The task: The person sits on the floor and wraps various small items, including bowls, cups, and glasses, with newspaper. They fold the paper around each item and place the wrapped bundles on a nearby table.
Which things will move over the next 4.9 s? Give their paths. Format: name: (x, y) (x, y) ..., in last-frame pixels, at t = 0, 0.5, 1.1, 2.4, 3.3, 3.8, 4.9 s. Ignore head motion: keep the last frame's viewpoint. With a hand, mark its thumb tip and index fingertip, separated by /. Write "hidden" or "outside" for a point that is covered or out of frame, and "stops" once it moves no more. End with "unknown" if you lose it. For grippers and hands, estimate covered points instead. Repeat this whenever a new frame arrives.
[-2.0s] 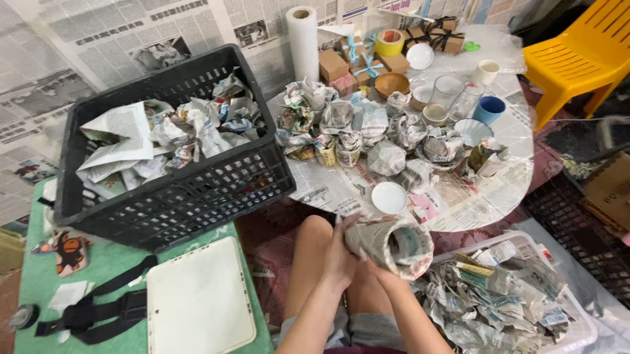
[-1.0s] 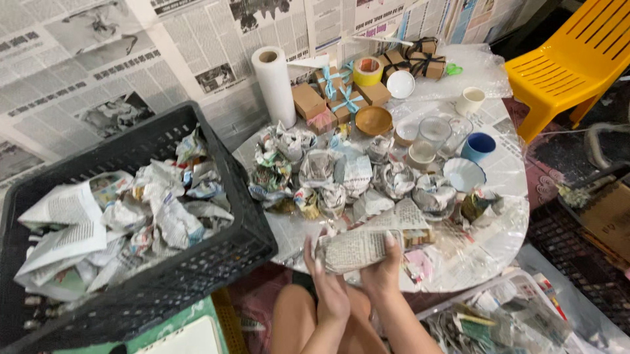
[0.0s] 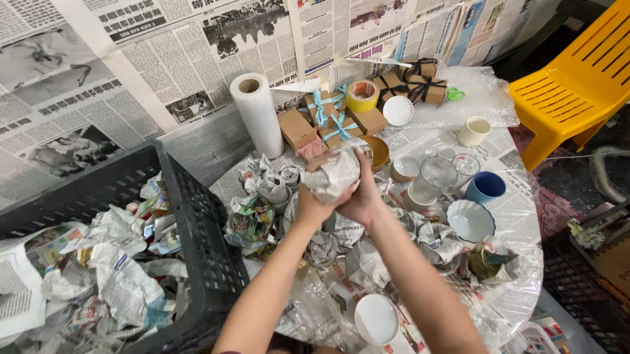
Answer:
tall newspaper-wrapped glass: (337, 172) (329, 134) (341, 143) (358, 162) stops
brown wooden bowl: (375, 152) (366, 152) (375, 131) (445, 288) (466, 319) stops
left hand: (356, 188)/(332, 157) (347, 138)/(327, 127) (356, 150)/(339, 131) (362, 301)/(353, 291) (352, 300)/(343, 297) outside/(413, 353) outside
right hand: (361, 149)/(327, 155) (368, 154)/(374, 149) (376, 145)/(384, 142) (455, 338)/(459, 329) outside/(473, 339) outside outside

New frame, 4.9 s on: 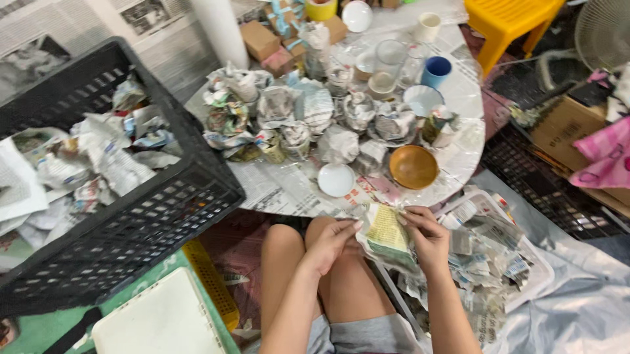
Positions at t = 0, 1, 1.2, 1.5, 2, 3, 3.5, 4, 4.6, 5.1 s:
small white saucer: (337, 179) (337, 179) (337, 179) (337, 179) (340, 184) (346, 193) (304, 264) (309, 255) (308, 266) hidden
newspaper sheet with yellow and green patches: (386, 234) (316, 218) (312, 214) (313, 233) (321, 225) (295, 235) (288, 238) (294, 243) (320, 264) (328, 259)
left hand: (357, 226)/(365, 229) (296, 215)/(293, 209) (301, 217)/(296, 211) (279, 217)/(274, 210) (292, 248)/(286, 245) (334, 265)/(327, 234) (353, 289)/(335, 248) (283, 264)/(250, 255) (296, 283)/(292, 273) (305, 278)/(307, 257)
right hand: (403, 224)/(403, 218) (329, 238)/(329, 216) (316, 253)/(319, 235) (353, 221)/(350, 215) (360, 199)/(355, 196) (364, 202)/(359, 204) (338, 261)/(329, 255) (337, 254)/(338, 253) (328, 252)/(329, 246) (360, 250)/(358, 247)

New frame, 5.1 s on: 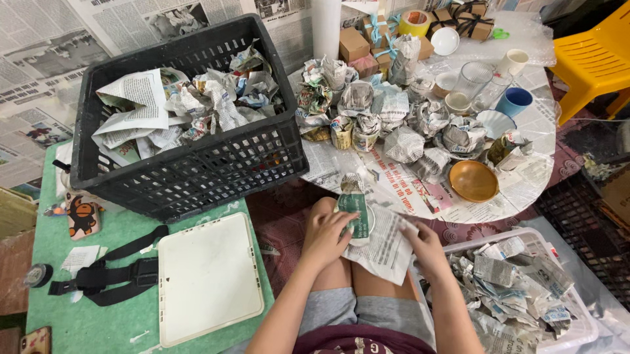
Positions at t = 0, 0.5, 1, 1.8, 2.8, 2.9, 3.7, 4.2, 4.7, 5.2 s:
newspaper sheet with yellow and green patches: (370, 232) (352, 219) (350, 216) (350, 216) (353, 220) (355, 221) (352, 226) stops
left hand: (352, 233)/(357, 217) (335, 231)/(337, 208) (341, 245)/(342, 237) (336, 215)/(313, 194) (353, 238)/(357, 214) (352, 234)/(357, 215) (343, 226)/(350, 204) (343, 239)/(348, 216) (342, 232)/(342, 207) (339, 231)/(346, 213)
right hand: (403, 229)/(400, 229) (373, 240)/(357, 225) (364, 247)/(355, 236) (358, 251)/(356, 239) (359, 251)/(355, 244) (359, 252)/(355, 245) (356, 251)/(356, 242) (358, 246)/(356, 238) (355, 239)/(361, 219) (361, 242)/(358, 225)

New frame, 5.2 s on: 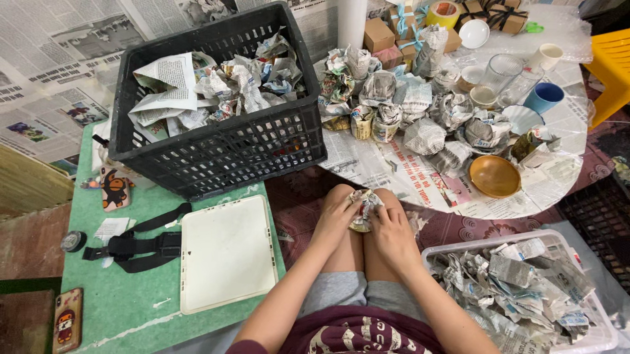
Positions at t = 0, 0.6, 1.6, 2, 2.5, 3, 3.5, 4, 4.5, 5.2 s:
newspaper sheet with yellow and green patches: (364, 210) (363, 213) (360, 212) (365, 209) (366, 204) (369, 216) (375, 208) (391, 207) (421, 205) (438, 142)
left hand: (353, 217)/(362, 199) (356, 224)/(367, 208) (351, 195)/(356, 191) (355, 192)/(356, 190) (360, 205)/(358, 188) (367, 210)/(364, 193) (366, 211)/(352, 186) (396, 231)/(400, 210) (428, 225)/(434, 199) (443, 115)/(440, 108)
right hand: (375, 228)/(373, 211) (374, 226)/(377, 216) (357, 197)/(364, 213) (361, 189)/(358, 207) (404, 180)/(390, 213) (371, 205)/(372, 192) (391, 197)/(389, 196) (416, 201)/(416, 192) (446, 201)/(442, 186) (459, 138)/(466, 124)

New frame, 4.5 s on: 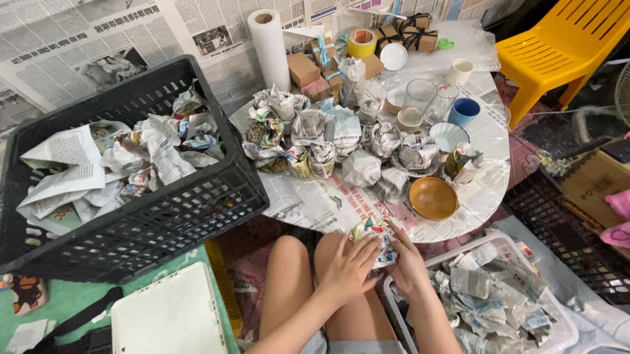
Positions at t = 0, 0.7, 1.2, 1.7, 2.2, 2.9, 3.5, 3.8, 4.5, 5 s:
newspaper sheet with yellow and green patches: (374, 242) (379, 171) (394, 134) (387, 131) (394, 136) (381, 130) (383, 134) stops
small tan cup with white interior: (396, 100) (396, 100) (396, 100) (396, 100) (396, 100) (406, 101) (379, 120) (356, 203) stops
left hand: (378, 275)/(379, 247) (371, 156)/(369, 147) (390, 129)/(375, 123) (382, 134)/(379, 118) (392, 131)/(390, 113) (383, 132)/(384, 113) (347, 138)/(349, 137) (347, 198)/(338, 206) (380, 213)/(374, 211) (448, 266)/(441, 272)
right hand: (393, 241)/(388, 224) (392, 175)/(397, 158) (401, 126)/(414, 115) (388, 130)/(397, 120) (430, 90)/(438, 77) (380, 95)/(391, 89) (378, 136)/(379, 128) (356, 222)/(349, 214) (483, 275)/(485, 270) (468, 254)/(477, 258)

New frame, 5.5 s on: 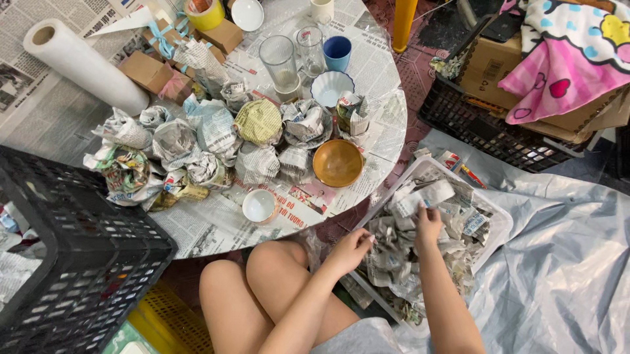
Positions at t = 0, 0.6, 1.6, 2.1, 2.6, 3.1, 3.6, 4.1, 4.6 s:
small tan cup with white interior: (260, 206) (260, 206) (260, 206) (260, 206) (260, 206) (260, 206) (263, 207) (294, 292) (285, 284)
newspaper sheet with blue headline: (421, 199) (318, 242) (268, 288) (277, 287) (276, 285) (282, 291) (219, 282) (229, 269) (251, 293)
left hand: (372, 240)/(369, 240) (332, 262)/(315, 238) (261, 298)/(248, 283) (235, 294)/(242, 286) (267, 310)/(245, 272) (278, 293)/(232, 263) (229, 285)/(178, 272) (249, 280)/(190, 260) (246, 298)/(196, 284)
right hand: (421, 199)/(421, 203) (336, 264)/(343, 252) (292, 291)/(298, 280) (311, 273)/(315, 266) (321, 241)/(322, 236) (264, 256)/(264, 238) (275, 214)/(284, 199) (300, 282)/(280, 274) (297, 281)/(293, 268)

